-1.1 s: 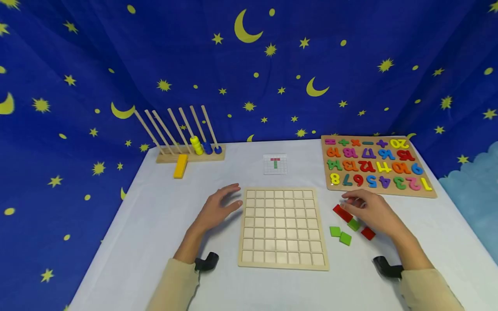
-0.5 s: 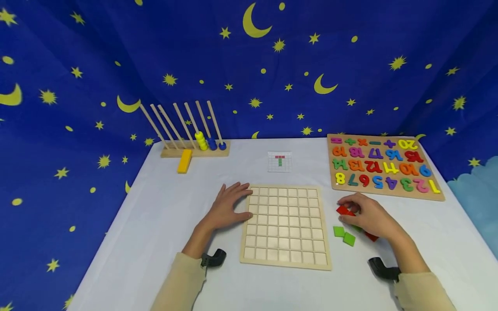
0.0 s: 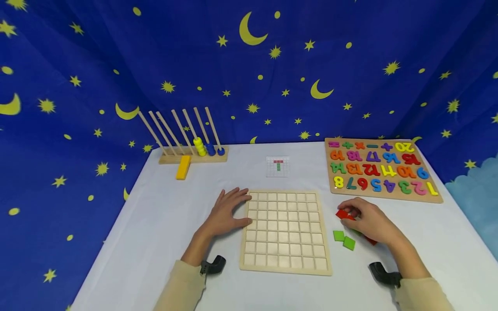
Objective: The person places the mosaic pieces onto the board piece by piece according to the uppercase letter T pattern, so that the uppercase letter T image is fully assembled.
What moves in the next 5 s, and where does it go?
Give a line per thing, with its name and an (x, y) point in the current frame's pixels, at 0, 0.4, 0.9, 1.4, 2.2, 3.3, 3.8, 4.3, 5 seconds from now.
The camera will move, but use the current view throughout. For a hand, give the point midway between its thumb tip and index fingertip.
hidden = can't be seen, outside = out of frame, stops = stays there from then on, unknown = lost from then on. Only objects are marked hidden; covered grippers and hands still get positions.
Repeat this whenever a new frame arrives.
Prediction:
red square mosaic tile: (342, 214) (342, 216) (342, 215) (338, 214) (333, 213) (324, 210) (320, 209) (317, 207) (313, 206)
right hand: (337, 215) (338, 215) (337, 215) (335, 214) (330, 214) (321, 212) (317, 211) (313, 209) (309, 208)

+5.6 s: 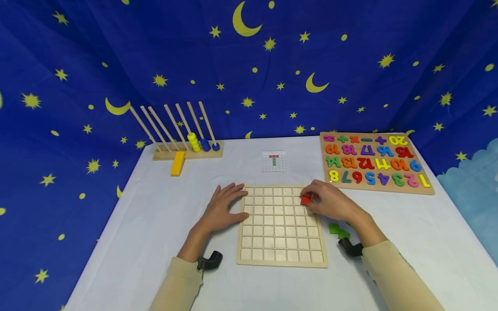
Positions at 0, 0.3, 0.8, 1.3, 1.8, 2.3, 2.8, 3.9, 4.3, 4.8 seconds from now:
red square mosaic tile: (306, 200) (304, 201) (300, 200) (298, 200) (296, 199) (293, 198) (291, 198) (286, 196) (284, 196) (280, 197)
right hand: (301, 203) (300, 203) (297, 202) (294, 201) (293, 201) (289, 200) (287, 200) (282, 197) (279, 198) (276, 198)

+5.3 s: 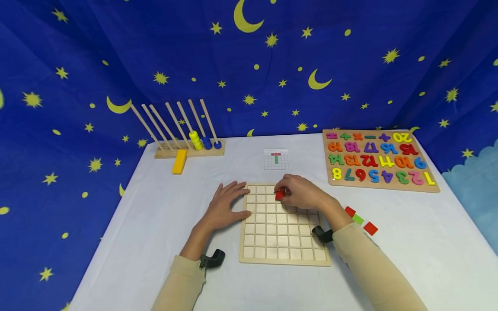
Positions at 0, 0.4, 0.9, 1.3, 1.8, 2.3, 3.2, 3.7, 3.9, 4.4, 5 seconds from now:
right hand: (276, 198) (274, 198) (271, 198) (268, 198) (267, 199) (270, 196) (294, 196) (305, 201) (309, 203) (320, 208) (341, 212)

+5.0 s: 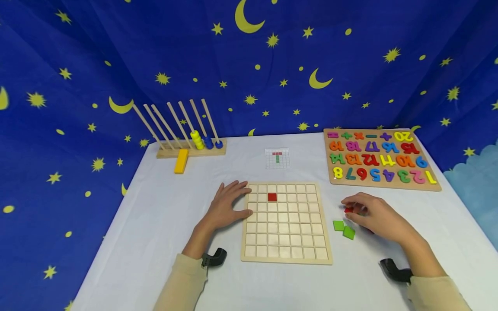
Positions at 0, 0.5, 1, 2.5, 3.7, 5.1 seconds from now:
red square mosaic tile: (349, 211) (350, 211) (349, 211) (342, 208) (337, 206) (330, 204)
right hand: (342, 211) (347, 211) (346, 213) (341, 209) (335, 208) (327, 205)

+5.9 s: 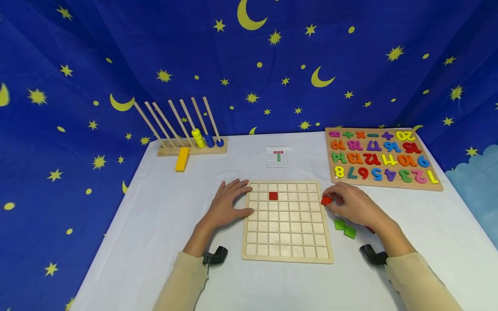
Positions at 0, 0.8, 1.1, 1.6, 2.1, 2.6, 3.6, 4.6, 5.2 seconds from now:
red square mosaic tile: (326, 200) (324, 199) (322, 199) (319, 198) (316, 198) (311, 196) (302, 198) (294, 196) (289, 194)
right hand: (323, 202) (321, 202) (319, 201) (316, 201) (312, 200) (307, 199) (298, 200) (291, 197) (285, 197)

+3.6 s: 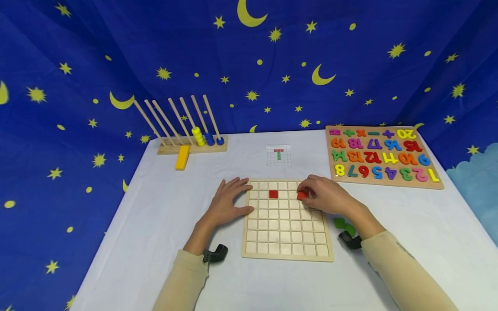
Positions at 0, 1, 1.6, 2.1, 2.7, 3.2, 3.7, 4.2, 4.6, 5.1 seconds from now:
red square mosaic tile: (302, 196) (294, 194) (289, 193) (285, 193) stops
right hand: (298, 198) (291, 196) (285, 195) (281, 195) (280, 196) (283, 196) (286, 195) (292, 196) (297, 201) (305, 201)

